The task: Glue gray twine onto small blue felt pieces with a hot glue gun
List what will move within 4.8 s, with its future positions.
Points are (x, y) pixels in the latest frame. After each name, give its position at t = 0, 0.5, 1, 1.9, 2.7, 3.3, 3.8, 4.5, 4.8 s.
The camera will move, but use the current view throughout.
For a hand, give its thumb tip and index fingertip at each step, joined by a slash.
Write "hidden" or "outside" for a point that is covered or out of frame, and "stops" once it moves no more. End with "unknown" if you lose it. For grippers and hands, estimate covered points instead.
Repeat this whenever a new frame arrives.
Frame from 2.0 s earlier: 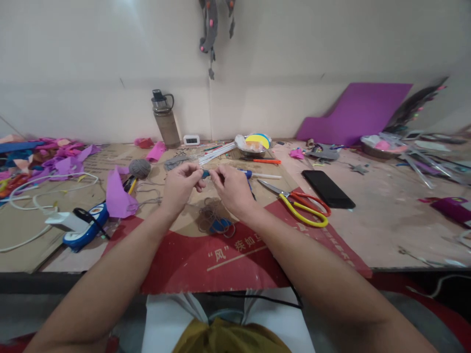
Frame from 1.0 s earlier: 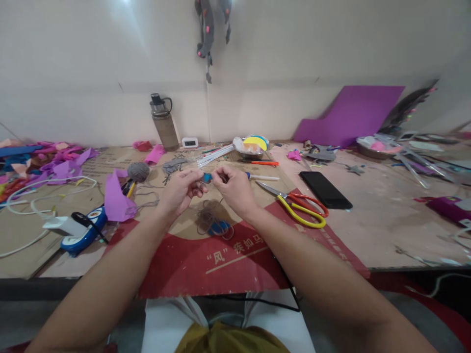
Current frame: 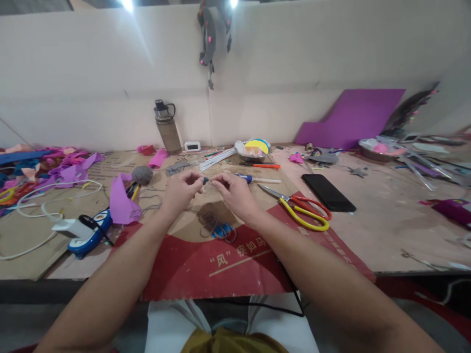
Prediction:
blue hot glue gun: (244, 178) (244, 178) (244, 178) (242, 167) (230, 160) (213, 173) (220, 167) (215, 172) (215, 171)
small blue felt piece: (205, 180) (178, 166) (147, 157) (190, 166) (186, 162) (188, 164) stops
gray twine strand: (211, 218) (212, 212) (188, 210) (206, 218) (205, 220) (205, 218) (208, 217) (206, 213) (206, 214)
left hand: (204, 179)/(204, 181) (177, 164)/(176, 165) (148, 154)/(146, 161) (190, 165)/(188, 167) stops
right hand: (213, 182)/(211, 184) (206, 191)/(205, 196) (221, 230)/(212, 236) (239, 179)/(240, 179) (222, 176)/(224, 167) (205, 184)/(211, 179) (216, 182)/(215, 171) (213, 187)/(210, 180) (213, 187)/(211, 180)

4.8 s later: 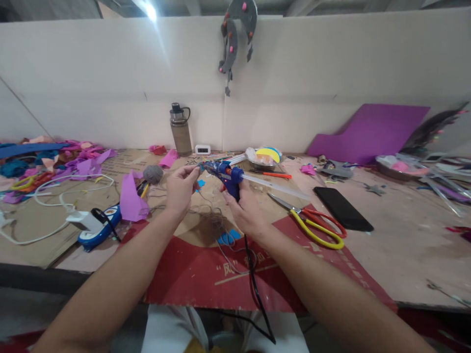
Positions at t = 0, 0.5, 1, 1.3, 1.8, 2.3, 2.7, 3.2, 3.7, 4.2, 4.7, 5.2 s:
blue hot glue gun: (230, 176) (230, 175) (230, 176) (229, 176) (231, 175) (232, 175) (245, 176) (262, 189) stops
small blue felt piece: (201, 168) (201, 167) (201, 167) (199, 167) (200, 165) (200, 167) (205, 167) (212, 175) (216, 177) (217, 179) (219, 180) (220, 182)
left hand: (201, 167)/(200, 169) (201, 167)/(199, 169) (200, 167)/(198, 169) (200, 167)/(198, 169) (200, 166)/(197, 168) (200, 166)/(197, 168) (202, 169)/(202, 169) (210, 176)/(212, 175) (217, 175)/(216, 175) (219, 175)/(218, 179) (221, 176)/(220, 178) (222, 179)/(222, 179)
right hand: (225, 191)/(224, 184) (225, 191)/(223, 180) (225, 191)/(224, 179) (225, 192)/(223, 180) (225, 192)/(224, 179) (226, 190)/(225, 180) (244, 188)/(248, 189) (212, 185)/(223, 176) (226, 178)/(226, 181) (225, 177)/(225, 182) (225, 177)/(225, 186) (227, 176)/(226, 186)

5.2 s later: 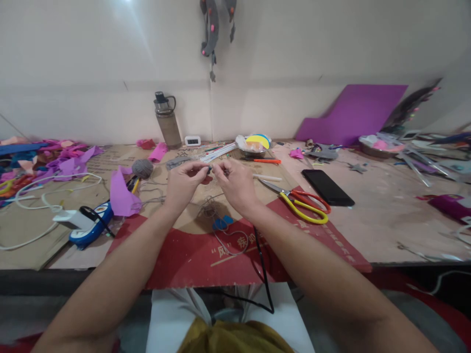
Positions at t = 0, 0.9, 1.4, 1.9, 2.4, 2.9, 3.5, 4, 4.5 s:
blue hot glue gun: (250, 174) (250, 174) (250, 174) (250, 174) (250, 174) (250, 174) (239, 177) (239, 163) (230, 152)
small blue felt piece: (209, 171) (209, 173) (212, 175) (213, 179) (197, 166) (153, 145) (154, 148) (184, 157) (184, 157)
gray twine strand: (210, 207) (210, 208) (210, 210) (211, 210) (209, 208) (185, 203) (209, 210) stops
left hand: (210, 167)/(210, 168) (210, 168)/(208, 172) (209, 168)/(212, 172) (211, 177)/(213, 178) (194, 163)/(193, 165) (154, 146)/(152, 148) (151, 147)/(150, 150) (180, 156)/(178, 157) (181, 157)/(178, 160)
right hand: (215, 164)/(215, 175) (213, 168)/(213, 172) (217, 171)/(217, 177) (214, 174)/(214, 178) (209, 182)/(206, 189) (190, 211)/(185, 215) (236, 168)/(242, 181) (242, 173)/(241, 174) (221, 174)/(226, 161)

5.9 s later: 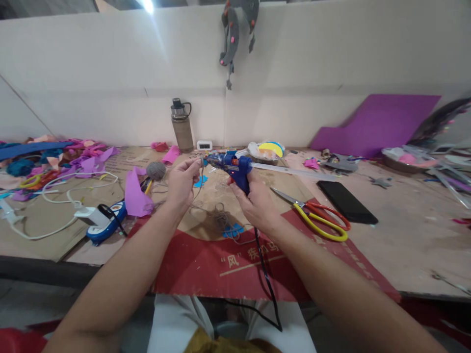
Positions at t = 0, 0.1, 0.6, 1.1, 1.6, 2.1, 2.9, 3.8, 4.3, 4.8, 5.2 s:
blue hot glue gun: (235, 165) (235, 165) (236, 166) (235, 167) (249, 162) (249, 184) (258, 187) stops
small blue felt piece: (204, 163) (204, 163) (204, 162) (203, 161) (198, 158) (206, 164) (211, 169) (216, 172) (220, 178) (221, 179) (222, 181)
left hand: (202, 161)/(201, 162) (201, 161)/(200, 161) (201, 160)/(200, 162) (201, 161)/(199, 162) (195, 157)/(192, 161) (203, 164)/(204, 164) (209, 167)/(208, 167) (214, 168)/(213, 171) (220, 175)/(219, 176) (221, 175)/(222, 173) (220, 182)/(224, 181)
right hand: (233, 184)/(231, 177) (233, 184)/(231, 176) (232, 184)/(229, 173) (232, 184)/(229, 171) (242, 175)/(242, 169) (249, 176)/(253, 182) (216, 170)/(218, 175) (221, 169)/(220, 171) (224, 174)/(225, 179) stops

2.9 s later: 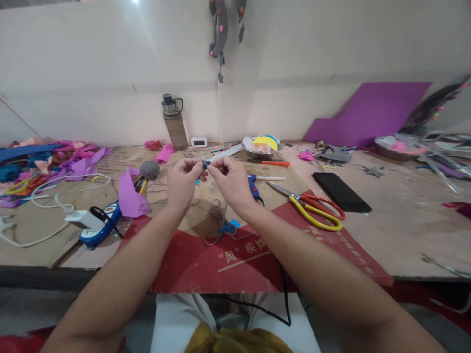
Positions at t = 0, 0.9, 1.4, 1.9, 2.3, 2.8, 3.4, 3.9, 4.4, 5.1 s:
blue hot glue gun: (251, 181) (251, 181) (251, 181) (251, 181) (251, 181) (251, 181) (251, 181) (251, 181) (244, 178) (233, 173)
small blue felt piece: (205, 166) (209, 169) (213, 174) (214, 176) (216, 177) (207, 173) (171, 160) (177, 157) (198, 166) (196, 160)
left hand: (202, 164)/(201, 164) (207, 165)/(206, 168) (214, 172)/(212, 172) (215, 171)/(216, 169) (214, 179)/(218, 177) (206, 170)/(207, 171) (170, 158)/(171, 159) (175, 157)/(177, 157) (198, 165)/(197, 167) (194, 160)/(193, 162)
right hand: (209, 167)/(212, 172) (214, 165)/(214, 168) (218, 170)/(219, 176) (218, 171)/(221, 178) (218, 173)/(219, 178) (216, 174)/(216, 175) (220, 160)/(211, 174) (234, 170)/(239, 178) unknown

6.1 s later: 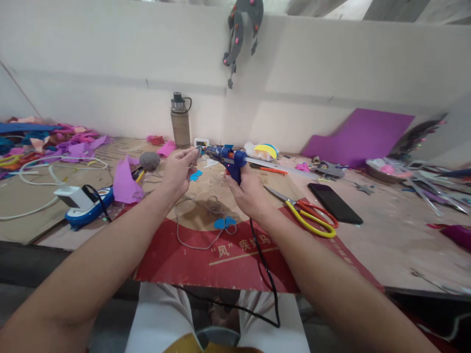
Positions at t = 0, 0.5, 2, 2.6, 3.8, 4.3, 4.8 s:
small blue felt piece: (202, 151) (202, 153) (211, 160) (215, 163) stops
left hand: (201, 151)/(198, 152) (201, 152)/(200, 153) (209, 159)/(208, 160) (215, 161)/(215, 162) stops
right hand: (228, 175)/(225, 161) (228, 176)/(225, 166) (214, 163)/(219, 159) (221, 160)/(221, 166) (219, 165)/(221, 172) (217, 163)/(220, 172) (218, 162)/(220, 163)

